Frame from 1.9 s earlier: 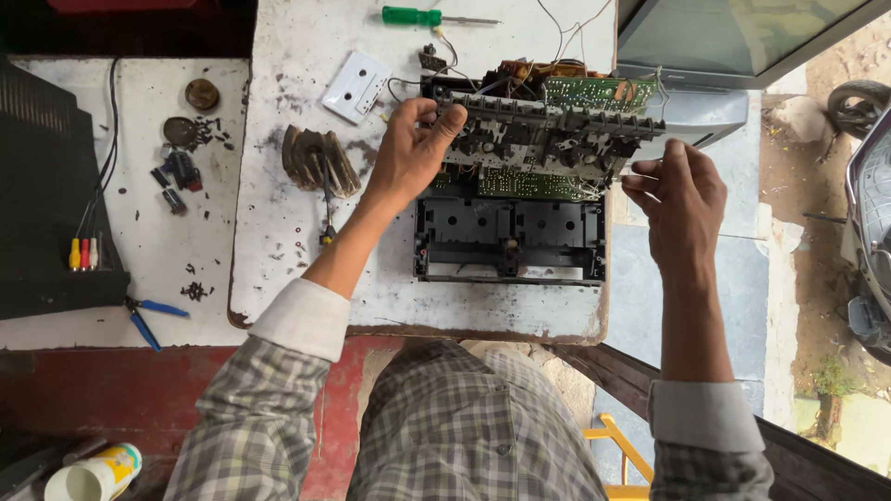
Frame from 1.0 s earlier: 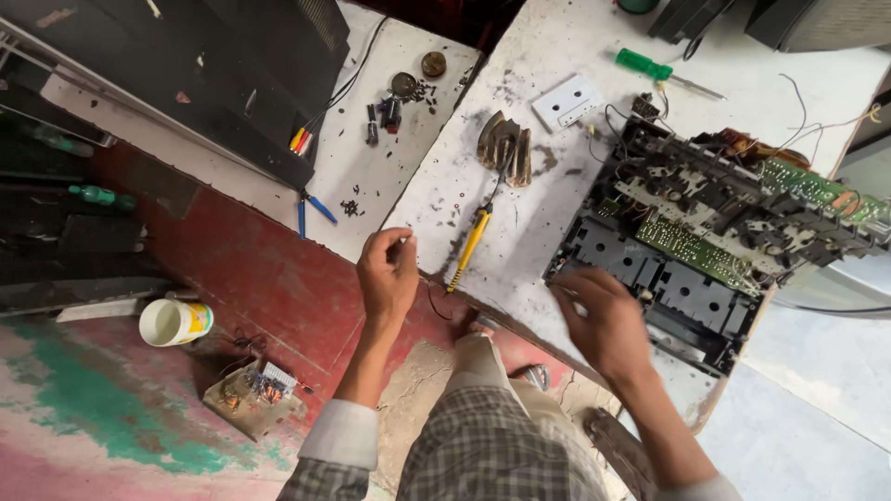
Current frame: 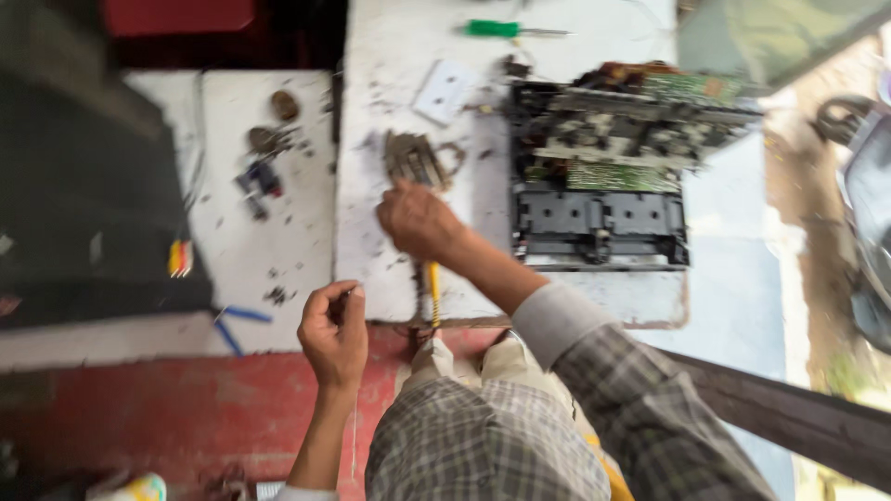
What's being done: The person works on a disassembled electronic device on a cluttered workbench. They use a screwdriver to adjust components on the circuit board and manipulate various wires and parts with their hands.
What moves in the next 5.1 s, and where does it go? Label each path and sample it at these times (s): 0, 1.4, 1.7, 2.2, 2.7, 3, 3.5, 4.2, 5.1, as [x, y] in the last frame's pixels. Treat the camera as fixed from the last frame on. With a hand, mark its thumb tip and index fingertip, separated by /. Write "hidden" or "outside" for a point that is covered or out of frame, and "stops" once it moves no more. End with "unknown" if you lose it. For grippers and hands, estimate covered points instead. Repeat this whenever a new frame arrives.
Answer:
left hand: [355, 292]/[352, 287] [532, 250]/[530, 244] [529, 249]/[527, 243] [528, 250]/[524, 244] [527, 252]/[524, 248] [526, 253]/[524, 248] [522, 254]/[520, 250] [345, 279]/[312, 268] [371, 290]/[345, 275]
right hand: [396, 222]/[395, 222] [612, 244]/[605, 237] [616, 243]/[608, 236] [615, 244]/[608, 230] [615, 244]/[607, 229] [615, 244]/[609, 229] [617, 247]/[611, 231] [478, 256]/[474, 242] [412, 248]/[419, 243]

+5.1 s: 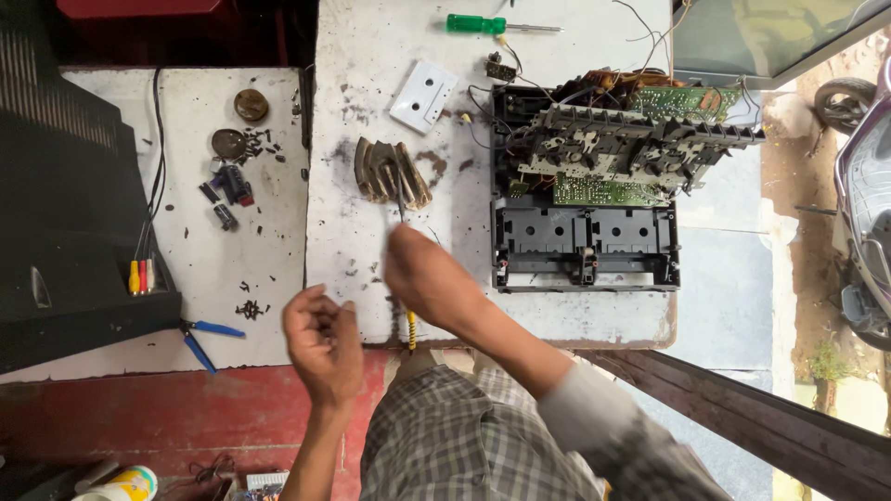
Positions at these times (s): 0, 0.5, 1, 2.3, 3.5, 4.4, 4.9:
left hand: [351, 308]/[323, 291] [491, 286]/[481, 261] [493, 267]/[482, 241] [486, 258]/[477, 234] outside outside [537, 107]/[517, 121]
right hand: [396, 263]/[404, 258] [528, 229]/[533, 224] [509, 225]/[514, 216] [516, 227]/[518, 213] [740, 298]/[742, 300] [734, 280]/[738, 275] [773, 187]/[767, 161]

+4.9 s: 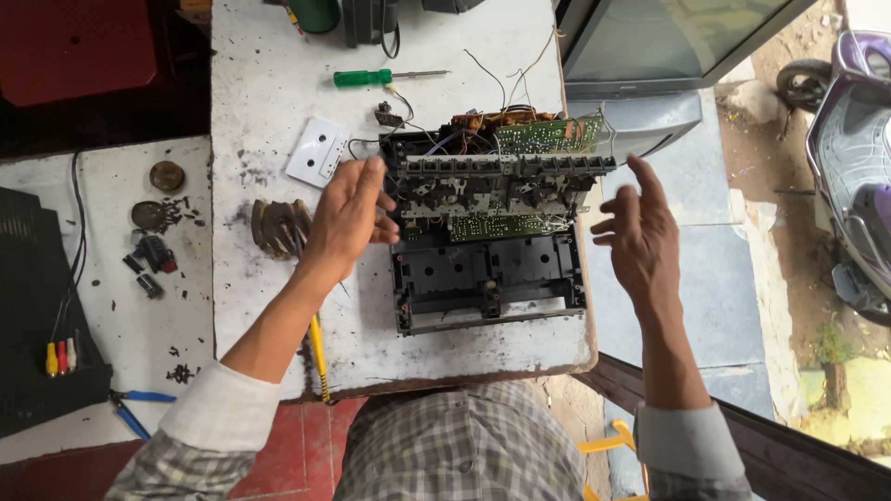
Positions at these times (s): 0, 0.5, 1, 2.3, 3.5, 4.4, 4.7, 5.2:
cassette deck mechanism with attached circuit board: [498, 185] [499, 192] [495, 195] [501, 185] [496, 161] [481, 155] [489, 164] [492, 159]
left hand: [373, 159]/[381, 168] [383, 150]/[400, 186] [389, 160]/[386, 169] [440, 169]/[419, 128] [413, 103]/[424, 108] [412, 96]/[423, 103] [415, 100]/[434, 108] [417, 102]/[432, 130]
right hand: [628, 188]/[630, 161] [617, 156]/[593, 165] [615, 159]/[579, 178] [584, 180]/[607, 148] [554, 155]/[577, 100] [442, 138]/[460, 93] [545, 96]/[548, 72] [683, 192]/[678, 193]

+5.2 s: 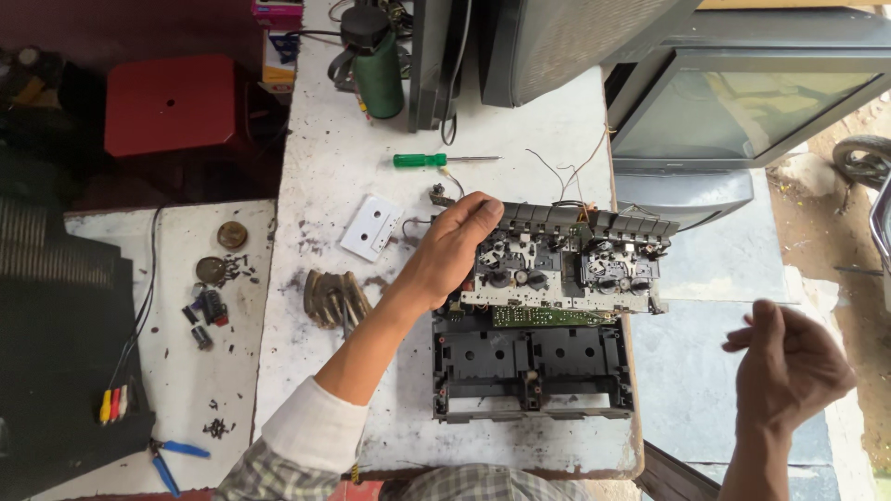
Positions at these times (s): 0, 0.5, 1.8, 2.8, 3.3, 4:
cassette deck mechanism with attached circuit board: [564, 259] [567, 253] [570, 297] [549, 343] [550, 348] [541, 351]
left hand: [496, 203]/[506, 225] [498, 199]/[515, 217] [481, 294]/[476, 253] [456, 367]/[438, 324] [459, 374]/[445, 322] [460, 380]/[452, 330]
right hand: [765, 307]/[759, 306] [734, 333]/[721, 322] [707, 293]/[658, 281] [632, 365]/[634, 352] [622, 373]/[630, 346] [624, 376]/[627, 354]

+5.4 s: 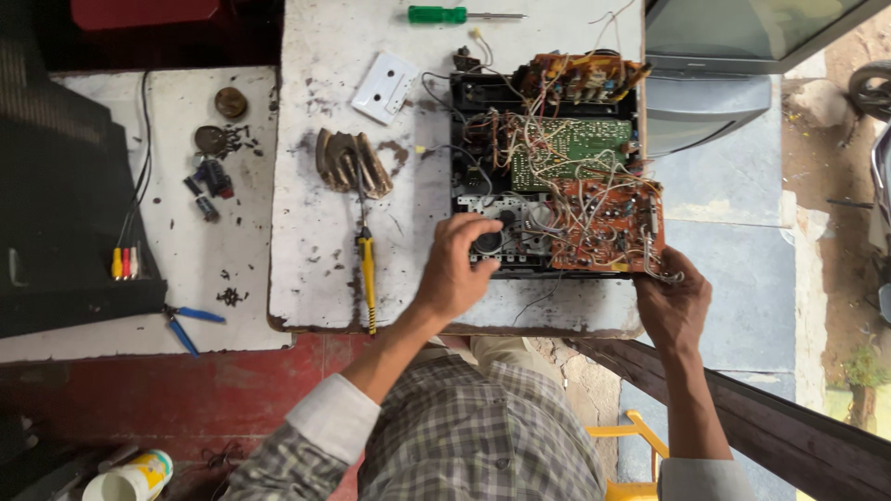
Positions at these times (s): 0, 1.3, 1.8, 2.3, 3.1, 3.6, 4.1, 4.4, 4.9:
cassette deck mechanism with attached circuit board: [557, 231] [564, 229] [567, 232] [562, 230] [562, 211] [559, 226] stops
left hand: [495, 263]/[494, 221] [508, 263]/[509, 231] [509, 264]/[509, 231] [506, 265]/[508, 234] [507, 250]/[504, 223] [494, 246]/[443, 175] [306, 277]/[254, 259] [259, 316]/[238, 306] [243, 337]/[234, 331]
right hand: [639, 268]/[647, 250] [629, 263]/[627, 241] [616, 291]/[634, 222] [602, 279]/[612, 156] [611, 258]/[588, 159] [659, 265]/[701, 156] [594, 215]/[567, 205] [391, 278]/[387, 271] [350, 310]/[359, 303]

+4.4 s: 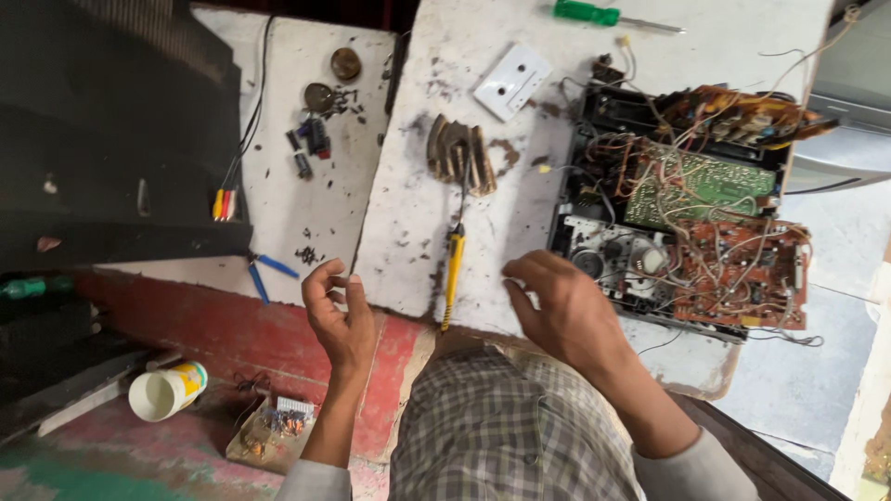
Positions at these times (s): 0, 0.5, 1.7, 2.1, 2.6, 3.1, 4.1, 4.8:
green-handled screwdriver: [608, 17] [608, 17] [591, 86] [495, 232] [654, 295] [667, 320] [741, 398] [658, 296]
left hand: [356, 280]/[339, 265] [329, 291]/[322, 283] [544, 92]/[549, 47] [419, 225]/[418, 199] [403, 255]/[402, 249] [421, 258]/[419, 252] [599, 325]/[603, 321] [569, 306]/[582, 263]
right hand: [514, 284]/[510, 275] [455, 302]/[463, 295] [573, 256]/[622, 218] [482, 251]/[492, 238] [636, 296]/[635, 288] [655, 320]/[680, 307] [739, 398]/[867, 439] [645, 304]/[695, 287]

